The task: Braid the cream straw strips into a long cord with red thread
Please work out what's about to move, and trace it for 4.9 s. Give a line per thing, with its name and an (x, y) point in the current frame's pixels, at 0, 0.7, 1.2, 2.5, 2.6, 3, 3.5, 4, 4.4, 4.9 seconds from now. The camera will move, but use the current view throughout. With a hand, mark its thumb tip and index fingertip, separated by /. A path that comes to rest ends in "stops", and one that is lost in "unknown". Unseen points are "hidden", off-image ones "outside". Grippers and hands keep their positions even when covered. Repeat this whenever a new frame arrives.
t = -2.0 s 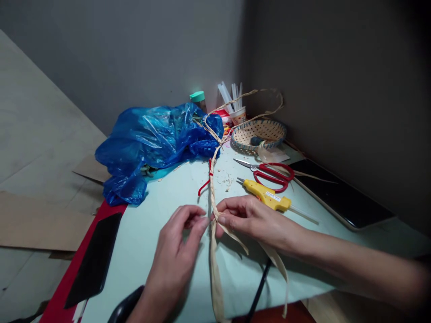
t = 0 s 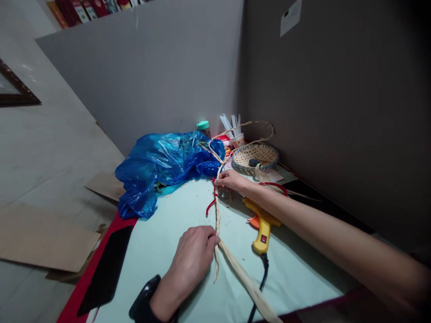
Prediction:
braided cream straw cord with red thread: (218, 206) (227, 189) (223, 184) (220, 177) (220, 176) (221, 178) (221, 176) (217, 178) stops
left hand: (216, 235)/(216, 249) (226, 207)/(217, 213) (227, 173)/(226, 177) (224, 178)/(227, 185) (224, 181)/(227, 186) (225, 185)/(227, 187) (226, 186)/(228, 186) (226, 193)/(224, 181) (223, 197)/(220, 183) (221, 201)/(220, 201)
right hand: (213, 184)/(219, 186) (220, 167)/(227, 167) (218, 168)/(223, 170) (218, 158)/(220, 159) (218, 158)/(220, 159) (219, 156)/(222, 157) (219, 153)/(220, 156) (228, 192)/(227, 191) (219, 200)/(219, 204) (222, 202)/(223, 206)

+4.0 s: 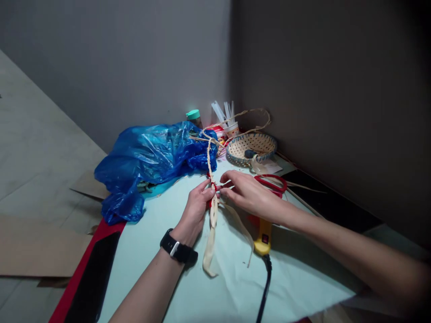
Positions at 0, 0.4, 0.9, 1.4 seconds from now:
left hand: (221, 191)/(219, 176) (218, 195)/(214, 179) (216, 199)/(214, 199) (216, 201)/(212, 203)
right hand: (223, 189)/(223, 187) (214, 199)/(214, 202) (217, 200)/(218, 204) (214, 198)/(217, 206)

